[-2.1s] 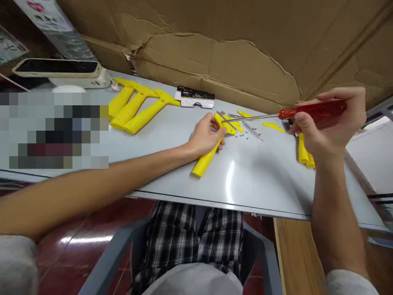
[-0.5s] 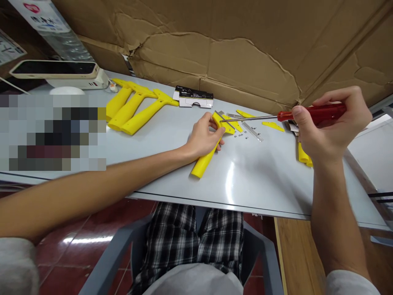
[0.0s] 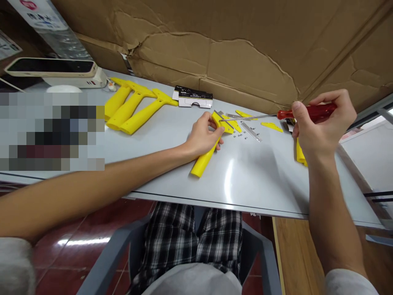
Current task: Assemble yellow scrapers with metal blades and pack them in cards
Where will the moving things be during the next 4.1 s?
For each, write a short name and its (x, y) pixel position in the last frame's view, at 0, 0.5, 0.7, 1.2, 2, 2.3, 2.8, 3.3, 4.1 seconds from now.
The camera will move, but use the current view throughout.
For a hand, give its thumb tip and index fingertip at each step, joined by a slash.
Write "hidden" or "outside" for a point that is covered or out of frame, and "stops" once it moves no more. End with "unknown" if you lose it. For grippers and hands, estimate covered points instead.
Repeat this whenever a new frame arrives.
red-handled screwdriver: (281, 115) (267, 112) (260, 115) (255, 126) (253, 128) (258, 128) stops
yellow scraper with blade: (210, 148) (213, 147) (212, 148) (211, 149) (232, 146) (234, 148) (235, 143) (238, 144) (234, 140)
left hand: (226, 128)/(217, 125) (229, 128)/(224, 127) (228, 124)/(223, 128) (227, 122)/(223, 133) (227, 124)/(222, 122) (233, 125)/(223, 124) (233, 122)/(220, 120) (236, 125)/(232, 122) (235, 123)/(230, 121)
right hand: (294, 106)/(312, 105) (281, 107)/(292, 112) (269, 119)/(282, 118) (260, 131)/(265, 126) (259, 122)/(261, 127) (231, 137)/(233, 135) (228, 149)/(228, 147) (238, 142)/(228, 144) (232, 137)/(227, 146)

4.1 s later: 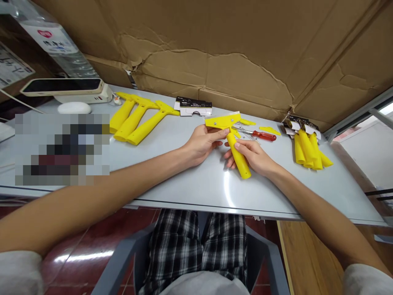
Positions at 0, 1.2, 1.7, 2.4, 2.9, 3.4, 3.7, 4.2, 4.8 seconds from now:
yellow scraper with blade: (235, 146) (243, 142) (244, 143) (255, 130) (248, 137) (248, 138) (253, 133) (253, 132) (256, 130)
black and white packaging card: (195, 107) (198, 109) (200, 104) (237, 125) (235, 138) (236, 146) (234, 142) stops
left hand: (234, 130)/(230, 128) (192, 119)/(186, 106) (189, 97)/(178, 91) (222, 135)/(227, 128) (228, 132)/(225, 126) (232, 141)/(232, 134) (231, 147)/(231, 138) (230, 143)/(227, 138) (231, 150)/(229, 141)
right hand: (232, 143)/(227, 152) (239, 137)/(240, 133) (239, 137)/(239, 133) (255, 125)/(252, 126) (244, 134)/(240, 131) (244, 135)/(240, 133) (250, 128)/(249, 128) (252, 125)/(250, 127) (256, 122)/(254, 125)

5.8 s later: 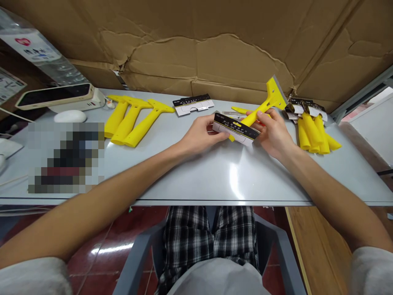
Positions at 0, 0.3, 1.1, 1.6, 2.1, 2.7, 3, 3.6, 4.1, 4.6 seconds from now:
yellow scraper with blade: (257, 114) (247, 121) (241, 115) (235, 129) (236, 137) (233, 148) (236, 147) (236, 152) (237, 150) (235, 154)
black and white packaging card: (235, 129) (233, 131) (233, 126) (242, 116) (250, 111) (229, 118) (226, 116) (229, 123) (230, 121) (228, 129)
left hand: (232, 136)/(229, 128) (234, 134)/(232, 125) (235, 136)/(225, 114) (234, 147)/(226, 112) (233, 156)/(236, 125) (230, 122)/(225, 119) (227, 120)/(220, 117) (230, 126)/(226, 123) (227, 126)/(226, 122) (220, 134)/(219, 132)
right hand: (254, 110)/(260, 114) (243, 118)/(248, 118) (238, 139)/(234, 125) (242, 126)/(243, 117) (252, 117)/(254, 111) (235, 134)/(237, 120) (228, 144)/(229, 126) (237, 128)/(238, 127) (240, 126)/(240, 126) (238, 135)/(241, 120)

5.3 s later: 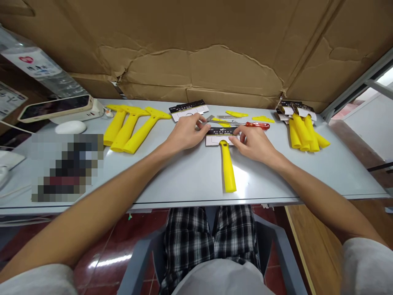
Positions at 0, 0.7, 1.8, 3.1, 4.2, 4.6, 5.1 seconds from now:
yellow scraper with blade: (226, 157) (223, 160) (239, 167) (288, 135) (284, 134) (285, 127) (285, 127)
black and white packaging card: (221, 136) (220, 140) (223, 144) (279, 115) (280, 112) stops
left hand: (209, 126)/(206, 123) (200, 141)/(201, 138) (201, 157)/(197, 142) unknown
right hand: (230, 138)/(233, 137) (242, 155)/(245, 139) (235, 150)/(232, 147) (281, 120)/(282, 118) (273, 115)/(272, 114) (251, 120)/(253, 127) (253, 107)/(251, 115)

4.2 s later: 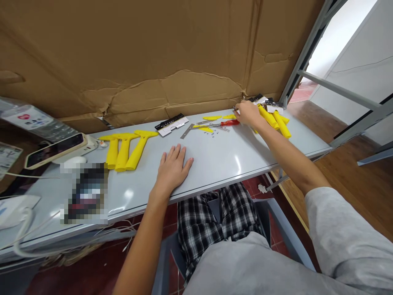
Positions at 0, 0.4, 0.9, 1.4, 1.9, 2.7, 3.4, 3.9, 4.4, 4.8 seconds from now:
red-handled screwdriver: (221, 125) (221, 125) (221, 125) (221, 125) (221, 125) (209, 118) (217, 115) (217, 112) (216, 115) (213, 119)
yellow scraper body: (138, 150) (138, 150) (138, 150) (136, 151) (135, 152) (172, 138) (182, 146) (182, 148) (184, 149) (189, 147)
left hand: (190, 159)/(184, 149) (190, 159)/(185, 149) (190, 157)/(185, 149) (146, 125)/(137, 123) (144, 143)/(131, 127) (176, 121)/(176, 124) (188, 130)/(182, 126) (191, 132)/(185, 127) (191, 131)/(187, 128) (187, 131)/(186, 130)
right hand: (239, 111)/(239, 110) (223, 120)/(228, 125) (222, 109)/(223, 115) (224, 111)/(223, 117) (222, 111)/(224, 117) (220, 121)/(219, 118) (227, 118)/(226, 117) (227, 115)/(226, 114) (225, 115)/(225, 112) (220, 121)/(220, 124)

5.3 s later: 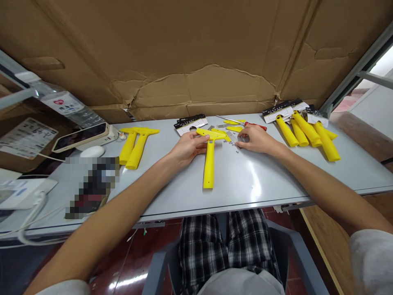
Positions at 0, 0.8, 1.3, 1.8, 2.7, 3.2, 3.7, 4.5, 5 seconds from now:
yellow scraper body: (210, 157) (215, 160) (216, 160) (217, 162) stops
metal blade strip: (235, 140) (239, 136) (238, 132) (229, 132) (231, 134) (235, 120) (232, 136) (222, 131) (222, 132)
left hand: (212, 136)/(212, 135) (220, 138)/(217, 137) (221, 138)/(218, 136) (223, 140)/(220, 137) (227, 147)/(224, 142) (226, 145)/(224, 141) (226, 145)/(223, 142) (222, 140)/(219, 135) (223, 140)/(220, 137)
right hand: (236, 143)/(238, 140) (245, 145)/(239, 139) (240, 136)/(239, 132) (237, 138)/(234, 134) (232, 143)/(242, 138) (234, 134)/(234, 126) (235, 126)/(238, 120) (230, 131)/(236, 131) (228, 134)/(232, 137)

